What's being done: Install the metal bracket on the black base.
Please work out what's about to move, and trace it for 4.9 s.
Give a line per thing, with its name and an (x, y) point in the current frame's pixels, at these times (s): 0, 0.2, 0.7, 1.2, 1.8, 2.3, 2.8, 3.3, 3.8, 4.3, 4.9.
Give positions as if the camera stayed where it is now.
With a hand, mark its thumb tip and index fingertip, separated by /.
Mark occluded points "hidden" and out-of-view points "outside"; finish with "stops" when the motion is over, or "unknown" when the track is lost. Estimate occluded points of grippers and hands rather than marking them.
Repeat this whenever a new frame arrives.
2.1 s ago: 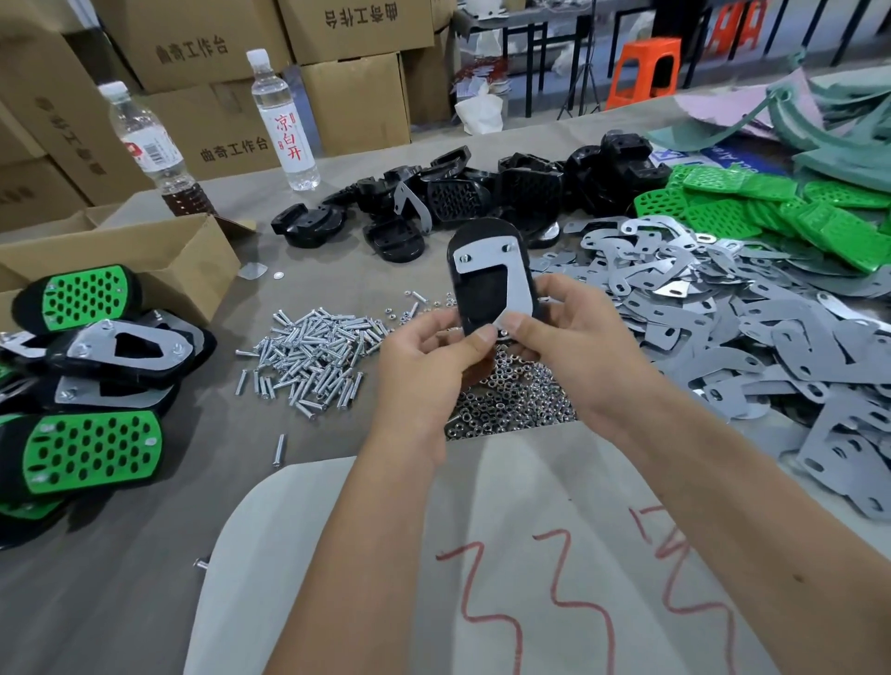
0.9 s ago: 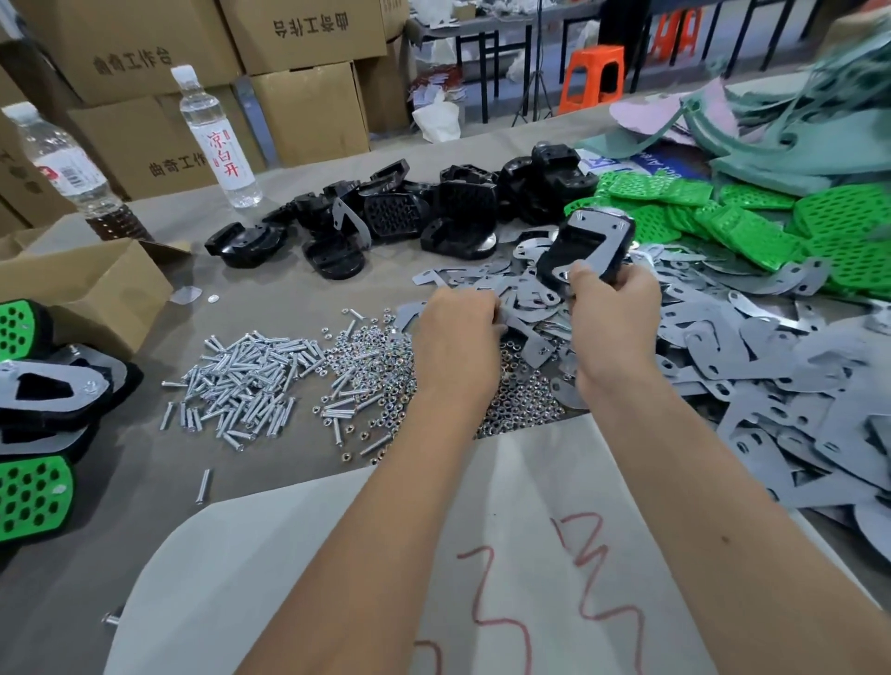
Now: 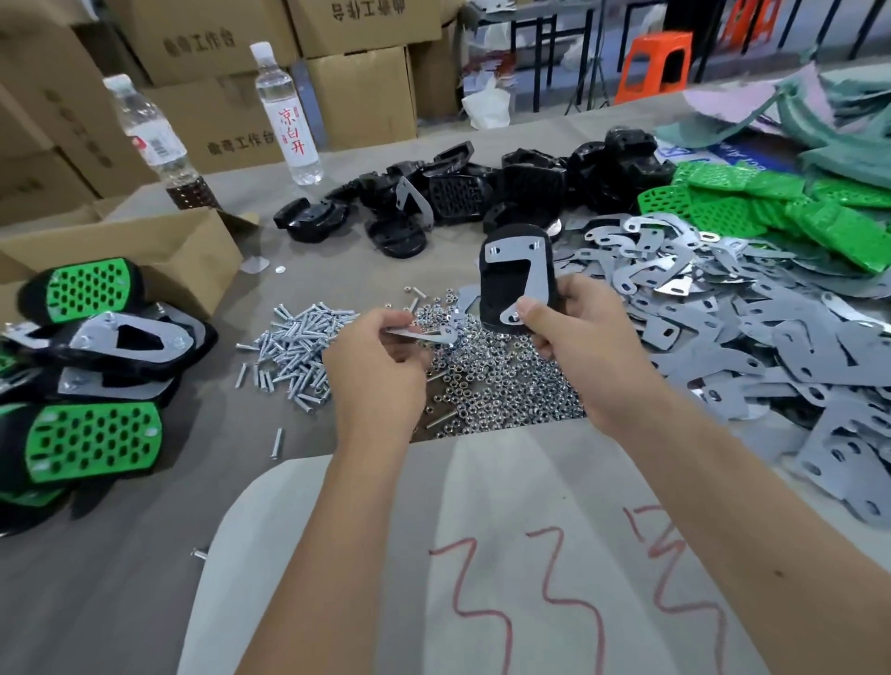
black plastic base with bolts: (517, 278) (510, 279) (504, 285) (502, 289) (481, 295) (467, 307) (457, 303) (418, 323) (434, 337) (458, 346) (464, 346)
L-shaped metal bracket: (533, 270) (527, 272) (520, 277) (516, 281) (496, 289) (484, 300) (476, 293) (439, 313) (454, 328) (480, 338) (486, 340)
L-shaped metal bracket: (422, 335) (413, 331) (392, 304) (406, 279) (435, 329) (446, 330) (443, 321) (407, 336) (417, 351) (443, 358) (445, 361)
left hand: (427, 356)/(418, 319) (415, 326)/(412, 320) (378, 300)/(396, 307) (400, 325)/(403, 306) (433, 309)/(420, 299) (444, 323)/(430, 313) (446, 305)/(444, 305) (415, 308)/(398, 319) (435, 317)/(424, 324) (465, 325)/(445, 330) (473, 324)/(455, 326)
right hand: (521, 300)/(519, 291) (517, 306)/(517, 294) (512, 314)/(513, 304) (508, 314)/(511, 301) (494, 328)/(492, 317) (486, 344)/(482, 328) (495, 335)/(471, 325) (479, 392)/(494, 390) (495, 328)/(498, 337) (504, 318)/(495, 305) (494, 308)/(490, 297)

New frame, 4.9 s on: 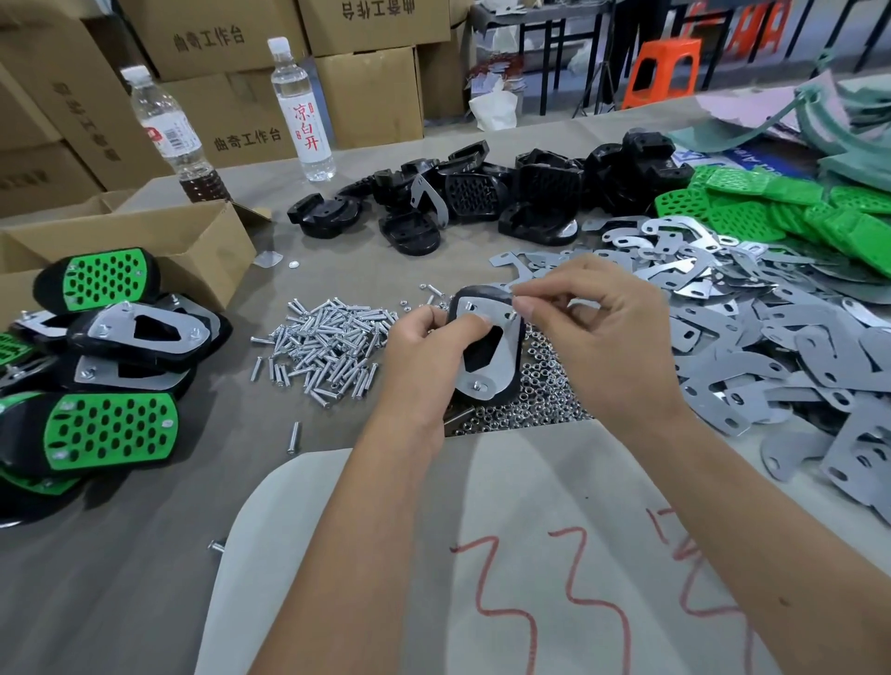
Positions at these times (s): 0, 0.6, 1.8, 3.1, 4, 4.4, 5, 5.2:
L-shaped metal bracket: (466, 358) (464, 367) (473, 371) (477, 372) (476, 381) stops
small steel nut: (512, 302) (507, 315) (513, 315) (514, 314) (514, 322) (515, 311) stops
right hand: (517, 305)/(514, 294) (510, 326)/(505, 310) (520, 323)/(517, 310) (514, 323)/(523, 313) (521, 334)/(516, 322) (525, 313)/(516, 307) (519, 313)/(516, 307) (516, 314)/(526, 318)

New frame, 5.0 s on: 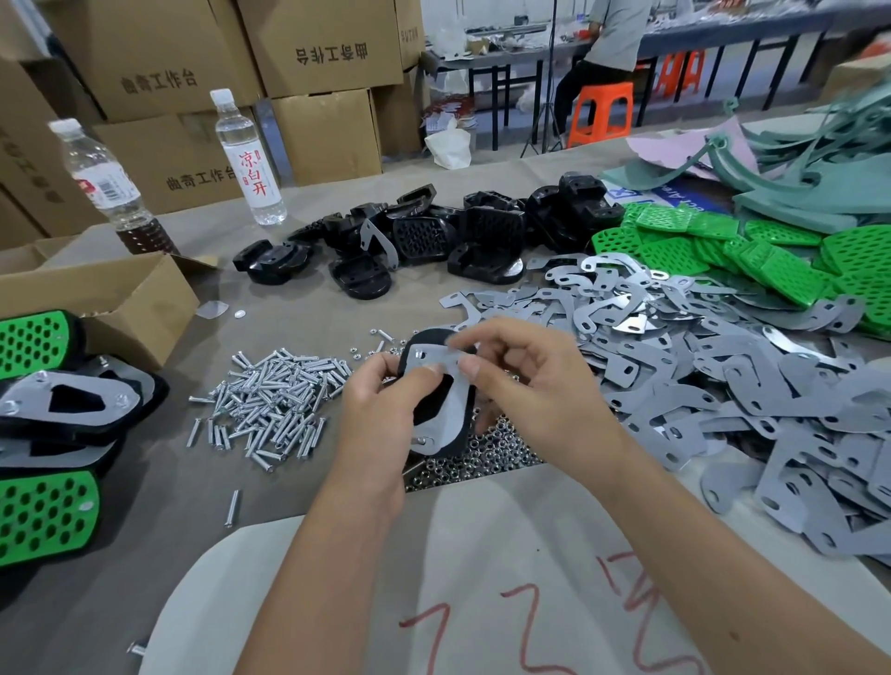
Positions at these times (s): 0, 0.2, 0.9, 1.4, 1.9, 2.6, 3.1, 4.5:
black plastic base with bolts: (436, 391) (439, 395) (439, 396) (444, 394) (451, 395) (431, 394) (442, 394) (397, 371)
L-shaped metal bracket: (458, 390) (460, 396) (460, 399) (466, 387) (474, 386) (456, 398) (467, 408) (420, 367)
L-shaped metal bracket: (423, 427) (427, 432) (427, 433) (428, 432) (439, 431) (431, 434) (439, 431) (394, 401)
small steel nut: (454, 353) (455, 354) (461, 358) (465, 361) (474, 361) hidden hidden (416, 344)
left hand: (442, 365)/(433, 373) (439, 368)/(431, 378) (438, 371)/(428, 378) (439, 371)/(431, 382) (447, 371)/(439, 383) (440, 369)/(426, 377) (453, 364)/(434, 386) (400, 351)/(389, 358)
right hand: (462, 362)/(458, 357) (459, 363)/(469, 366) (454, 366)/(464, 366) (476, 334)/(478, 374) (488, 323)/(486, 372) (451, 362)/(469, 368) (463, 352)/(489, 386) (445, 442)/(476, 427)

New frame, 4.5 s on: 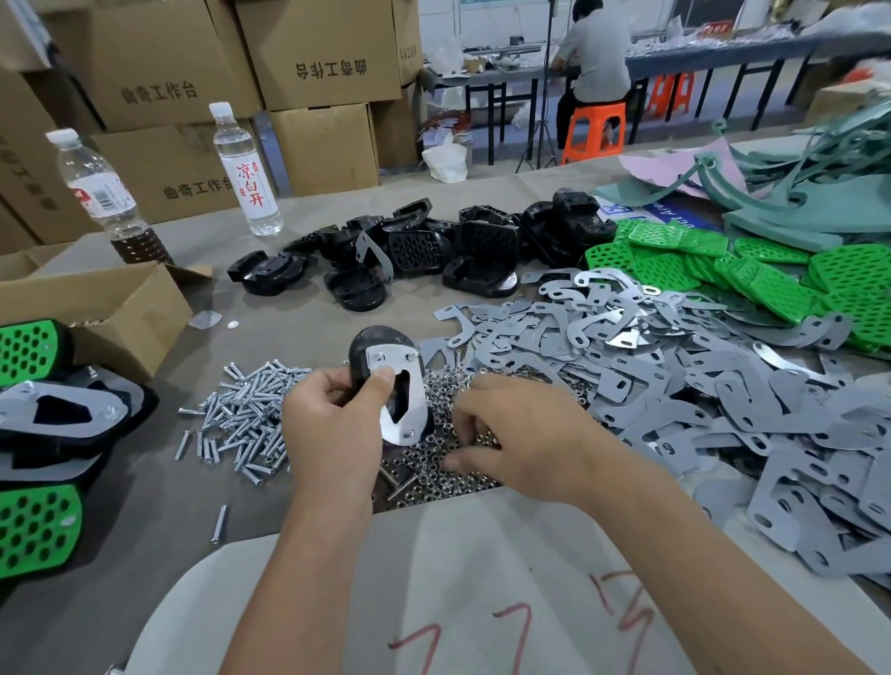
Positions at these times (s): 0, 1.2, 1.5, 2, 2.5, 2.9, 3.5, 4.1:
black plastic base with bolts: (390, 384) (441, 436) (443, 436) (444, 440) (435, 425) (436, 431) (441, 440) (458, 414)
L-shaped metal bracket: (414, 380) (476, 430) (473, 430) (475, 433) (463, 417) (461, 422) (468, 439) (468, 428)
L-shaped metal bracket: (387, 415) (412, 445) (409, 450) (409, 451) (401, 441) (407, 447) (430, 464) (471, 452)
small steel nut: (409, 358) hidden hidden (480, 430) (470, 411) (470, 416) hidden hidden
left hand: (393, 364)/(382, 371) (437, 390)/(440, 417) (437, 395)/(445, 408) (436, 394)/(442, 416) (420, 388)/(430, 404) (423, 388)/(429, 404) (436, 393)/(428, 419) (460, 387)/(443, 398)
right hand: (438, 457)/(470, 441) (450, 396)/(449, 381) (446, 394)/(451, 385) (444, 401)/(456, 393) (473, 355)/(454, 378) (471, 348)/(440, 385) (449, 385)/(459, 396) (464, 362)/(477, 383)

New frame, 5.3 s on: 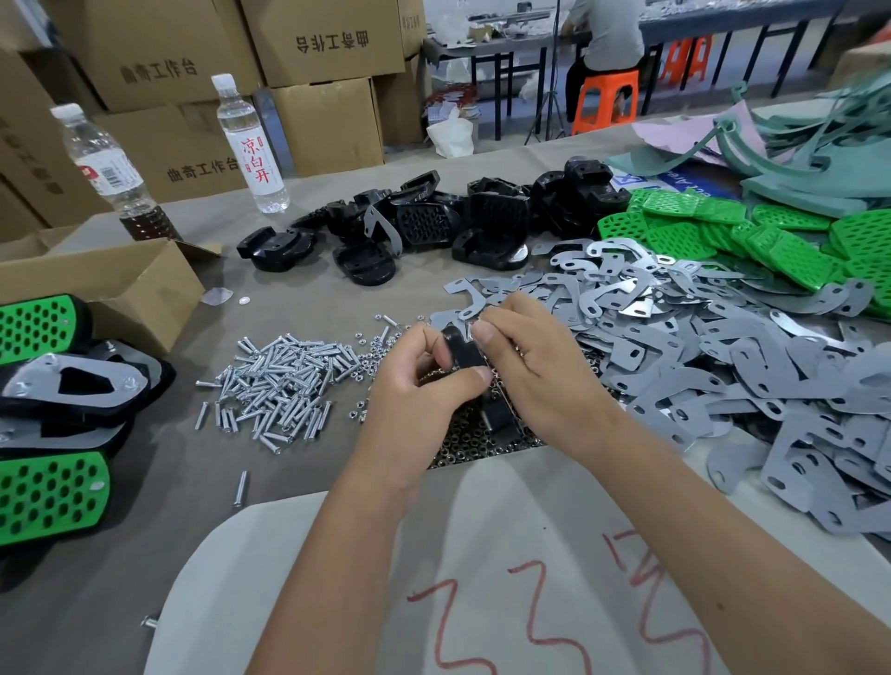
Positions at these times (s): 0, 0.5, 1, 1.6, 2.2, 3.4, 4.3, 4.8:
black plastic base with bolts: (479, 380) (477, 380) (479, 378) (462, 351) (409, 351) (425, 352) (406, 345) (392, 353)
L-shaped metal bracket: hidden hidden hidden hidden (423, 339) (444, 339) (420, 335) (406, 342)
L-shaped metal bracket: hidden hidden hidden hidden (394, 363) (406, 353) (385, 355) (373, 361)
small steel nut: hidden hidden hidden hidden (407, 317) (435, 320) (398, 310) (383, 321)
small steel nut: hidden hidden hidden hidden (372, 330) (401, 328) (364, 326) (350, 338)
small steel nut: hidden hidden hidden hidden (463, 346) (441, 391) (422, 370) (410, 373)
left hand: (486, 375)/(445, 377) (484, 375)/(444, 374) (484, 370)/(444, 377) (475, 361)/(437, 351) (406, 361)/(409, 328) (433, 359)/(433, 321) (399, 348)/(401, 318) (389, 353)/(386, 324)
right hand: (477, 325)/(488, 359) (475, 329)/(484, 360) (481, 329)/(483, 355) (486, 298)/(501, 362) (462, 351)/(473, 354) (448, 396)/(440, 388) (432, 382)/(439, 367) (447, 345)/(491, 412)

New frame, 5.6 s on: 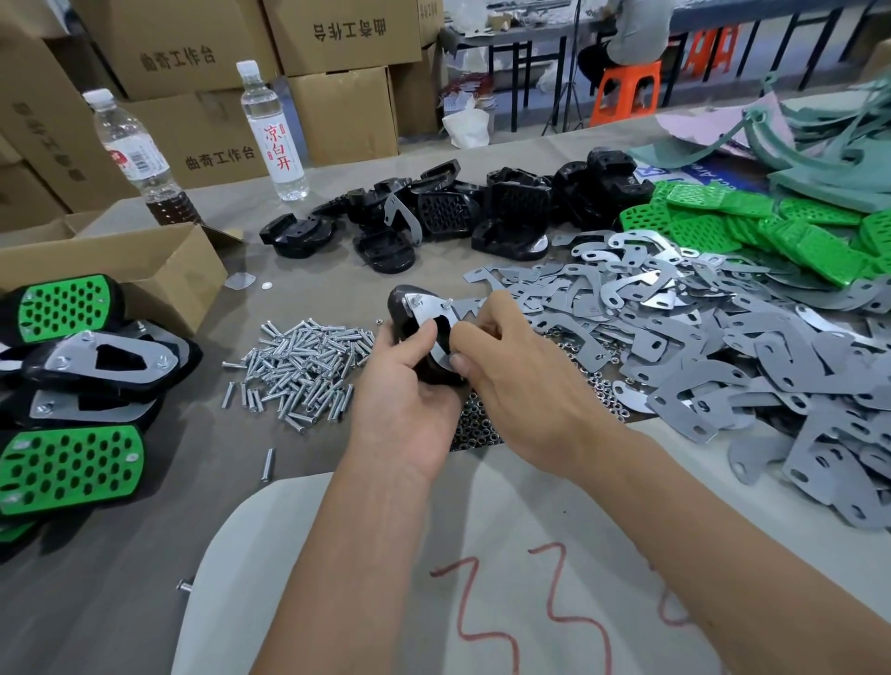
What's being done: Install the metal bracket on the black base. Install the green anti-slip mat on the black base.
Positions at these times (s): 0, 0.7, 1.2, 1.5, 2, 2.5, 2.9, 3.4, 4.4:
black plastic base with bolts: (429, 334) (413, 320) (146, 307) (37, 327) (76, 331) stops
black plastic base: (384, 250) (384, 250) (384, 250) (384, 250) (379, 252) (524, 254) (645, 279) (581, 311) (455, 332)
green perforated anti-slip mat: hidden hidden hidden hidden hidden hidden hidden (683, 217) (525, 299)
left hand: (441, 330)/(440, 303) (439, 297)/(374, 268) (97, 354)/(75, 350) unknown
right hand: (456, 351)/(469, 364) (465, 317)/(459, 341) (182, 294)/(165, 287) (88, 347)/(42, 321) (381, 281)/(391, 248) (511, 187)/(548, 246) (762, 251)/(825, 222) (720, 191)/(694, 207) (509, 333)/(513, 284)

